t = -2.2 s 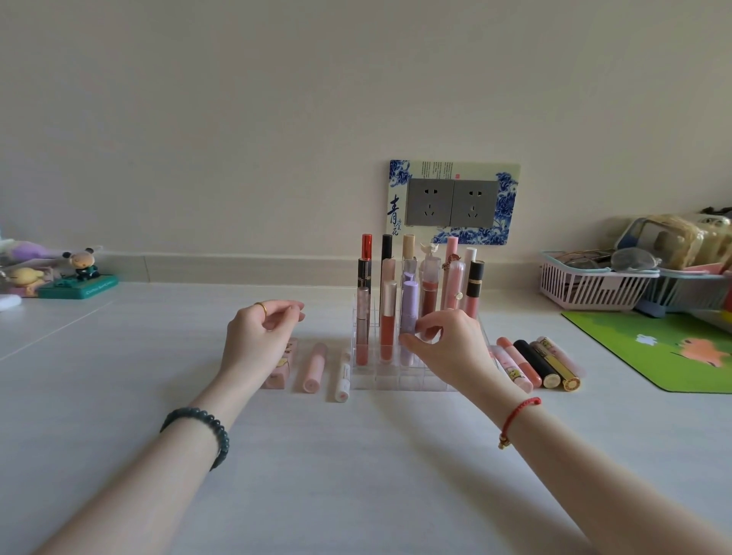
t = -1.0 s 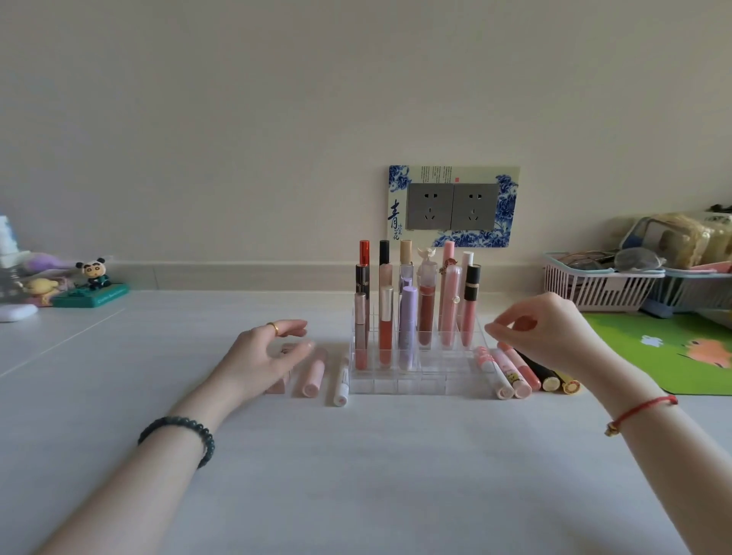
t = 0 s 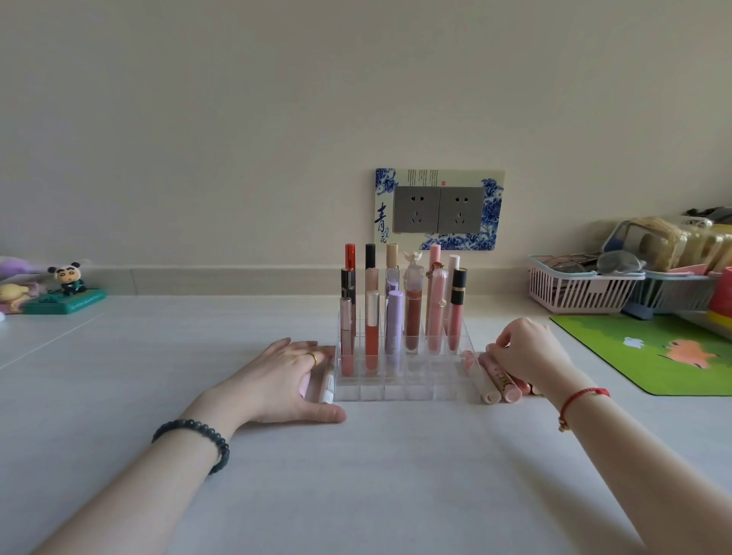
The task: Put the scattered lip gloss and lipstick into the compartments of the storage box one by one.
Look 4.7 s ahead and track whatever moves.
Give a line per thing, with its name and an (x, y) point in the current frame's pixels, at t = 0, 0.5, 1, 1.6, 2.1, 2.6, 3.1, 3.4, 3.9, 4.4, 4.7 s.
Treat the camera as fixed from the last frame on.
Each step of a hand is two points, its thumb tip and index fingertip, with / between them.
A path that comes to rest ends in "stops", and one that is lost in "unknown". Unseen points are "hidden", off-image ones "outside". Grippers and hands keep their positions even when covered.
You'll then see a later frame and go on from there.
pink lip gloss with coral cap: (517, 381) (522, 371) (445, 293) (415, 331) (416, 336) stops
slim white lip gloss: (327, 386) (327, 386) (327, 386) (327, 386) (327, 386) (318, 381) (317, 377) (300, 328) (383, 329) (460, 301) (446, 320)
left hand: (348, 419)/(332, 348) (351, 417)/(336, 342) (350, 393)/(339, 361) (351, 392)/(332, 374) (351, 394)/(333, 372) (344, 422)/(332, 333) (328, 417)/(329, 339) (328, 368)/(307, 280) (417, 406)/(376, 259) (328, 321)/(321, 288) (329, 347)/(321, 323)
right hand: (490, 343)/(499, 352) (494, 330)/(514, 345) (459, 264)/(452, 265) (417, 304)/(419, 305) (415, 309)/(417, 310) (432, 298)/(435, 298) (463, 289)/(457, 298) (458, 280)/(451, 293) (376, 330)/(369, 339) (451, 305)/(455, 301) (440, 321)/(440, 320)

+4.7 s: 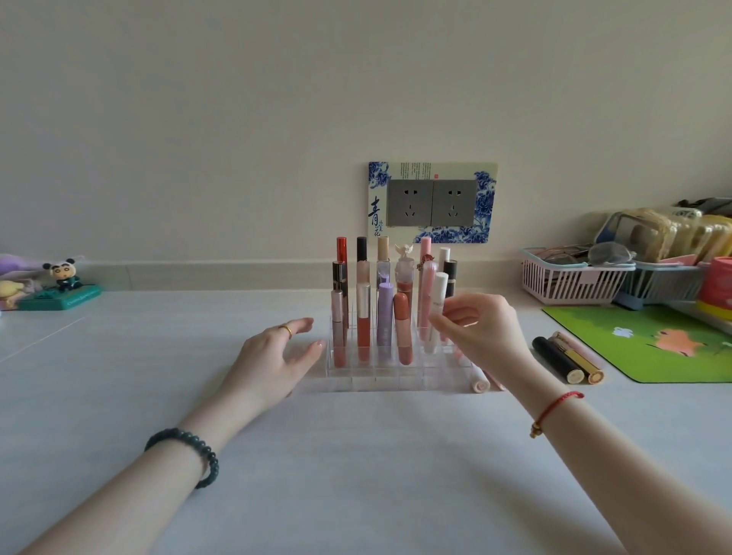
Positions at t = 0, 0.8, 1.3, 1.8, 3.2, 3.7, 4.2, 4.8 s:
slim white lip gloss: (436, 311) (428, 325) (425, 317) stops
black lipstick: (557, 359) (557, 359) (557, 359) (557, 359) (458, 320) (452, 334) (447, 330) (447, 330)
left hand: (321, 338)/(313, 316) (336, 356)/(330, 351) (335, 357)/(329, 353) (337, 358)/(329, 357) (335, 351)/(326, 361) (331, 350)/(328, 355) (335, 352)/(328, 357) (338, 355)/(330, 356)
right hand: (430, 312)/(430, 311) (422, 326)/(429, 322) (429, 305)/(436, 307) (549, 329)/(555, 331) (454, 319)/(455, 314) (443, 328)/(452, 322) (501, 299)/(500, 298) (475, 339)/(496, 370)

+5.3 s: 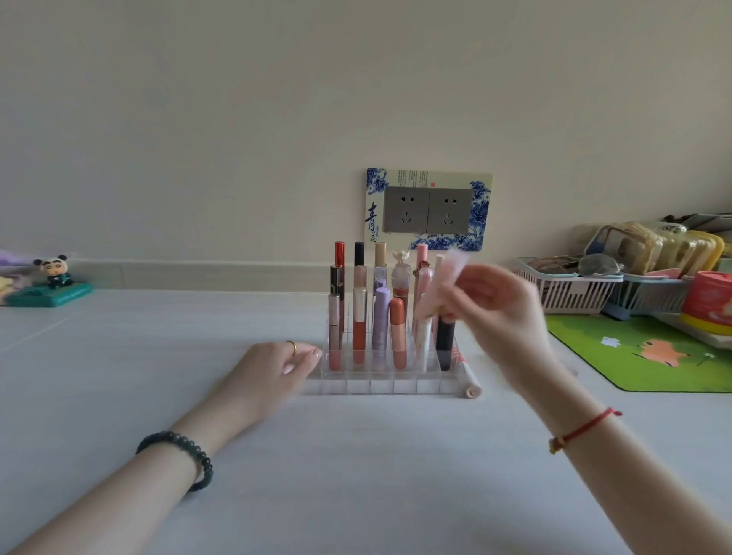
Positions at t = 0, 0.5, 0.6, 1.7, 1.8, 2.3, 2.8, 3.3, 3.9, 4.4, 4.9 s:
pink lip gloss with printed label: (440, 285) (335, 341) (333, 348) (336, 361) stops
square lip gloss with cartoon print: hidden (258, 368) (258, 368) (257, 346) (267, 330) (337, 360) (366, 331) (366, 333) (363, 338) (358, 346) (359, 357)
left hand: (319, 348)/(293, 375) (252, 333)/(257, 325) (252, 334)/(253, 326) (272, 378)/(265, 306) (295, 371)/(278, 284) (352, 424)/(355, 295) (352, 360)/(355, 325) (287, 335)/(285, 323) (293, 348)/(285, 329) (300, 351)/(286, 331) (306, 353)/(288, 334)
right hand: (436, 288)/(437, 276) (338, 321)/(337, 342) (337, 325)/(338, 348) (342, 329)/(347, 331) (335, 335)/(334, 336) (328, 347)/(327, 350) (360, 324)/(360, 310) (363, 326)/(362, 312) (359, 328)/(362, 307) (354, 335)/(358, 311) (357, 344)/(358, 322)

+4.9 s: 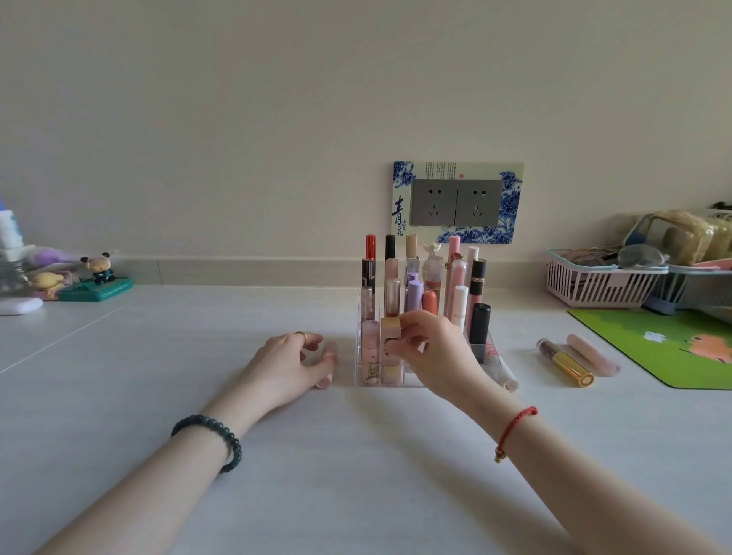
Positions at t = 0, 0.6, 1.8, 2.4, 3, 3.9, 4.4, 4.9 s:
pink lip gloss with frosted lilac cap: (326, 366) (335, 358) (431, 321) (417, 353) stops
white lip gloss with red patterned cap: (501, 370) (501, 370) hidden hidden hidden (503, 373) (517, 380) (513, 278)
left hand: (338, 345)/(319, 327) (337, 352)/(321, 354) (326, 310)/(336, 306) (350, 346)/(353, 340) (352, 350)/(358, 344) (349, 351)/(360, 347) (350, 352)/(360, 346) (349, 354)/(363, 351)
right hand: (389, 337)/(389, 315) (394, 327)/(398, 310) (432, 304)/(431, 297) (414, 328)/(414, 336) (414, 324)/(416, 335) (488, 342)/(500, 361) (498, 353)/(520, 372) (512, 263)/(529, 232)

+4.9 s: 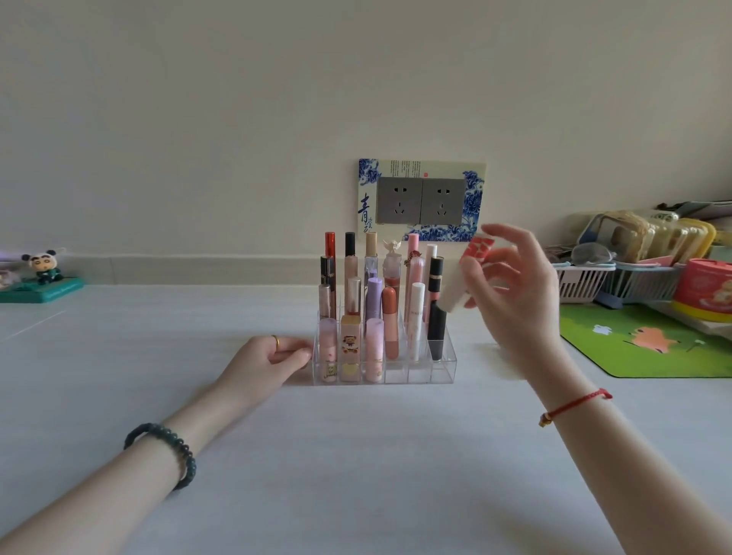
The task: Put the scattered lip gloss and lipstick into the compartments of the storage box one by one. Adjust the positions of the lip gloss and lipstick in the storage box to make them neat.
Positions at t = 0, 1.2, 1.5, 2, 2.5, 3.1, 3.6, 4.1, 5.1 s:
white lip gloss with red patterned cap: (463, 275) (396, 345) stops
lip gloss with gold cap: (517, 357) (517, 357) (517, 357) (517, 357) (507, 345) (467, 278) (423, 328) (420, 346) (421, 346)
right hand: (463, 260)/(478, 230) (387, 336)/(393, 313) (389, 338)/(398, 314) (495, 270)/(495, 258) (508, 340)/(522, 354) (457, 281)/(470, 258) (413, 327)/(421, 297) (404, 348)/(418, 316) (512, 275)/(515, 268)

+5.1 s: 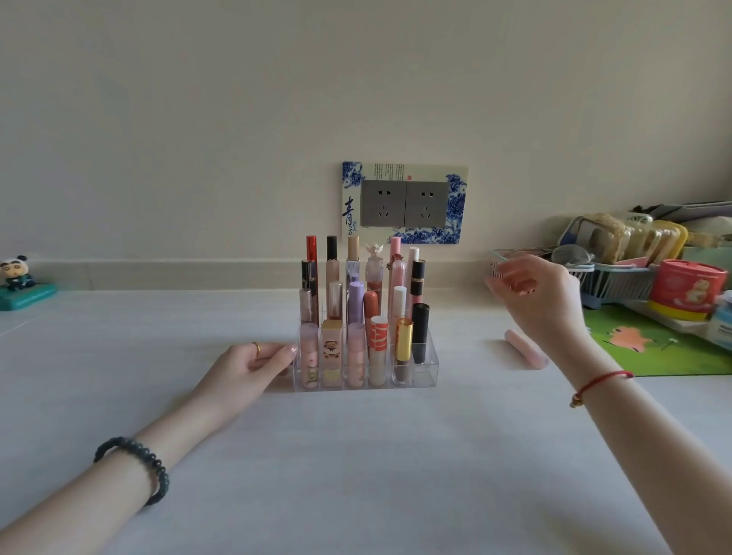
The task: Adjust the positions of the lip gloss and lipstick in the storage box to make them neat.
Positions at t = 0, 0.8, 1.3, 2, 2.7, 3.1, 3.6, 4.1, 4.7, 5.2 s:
pale pink frosted lip gloss: (526, 349) (522, 332) (456, 300) (424, 347) (423, 353) (423, 353) (423, 353) (423, 353) (423, 353) hidden
left hand: (292, 348)/(303, 353) (289, 350)/(300, 353) (306, 354)/(307, 355) (299, 358)/(302, 350) (300, 356)/(305, 354) (298, 358)/(305, 353) (297, 358)/(303, 352) (299, 358)/(302, 351) (300, 358)/(305, 355) (304, 347)/(294, 325)
right hand: (492, 278)/(494, 271) (531, 333)/(531, 326) (453, 291)/(462, 265) (419, 335)/(422, 317) (423, 323)/(426, 307) (371, 282)/(369, 278) (361, 297)/(364, 291) (367, 297)/(372, 292) (378, 278)/(382, 276) (335, 324)/(338, 304)

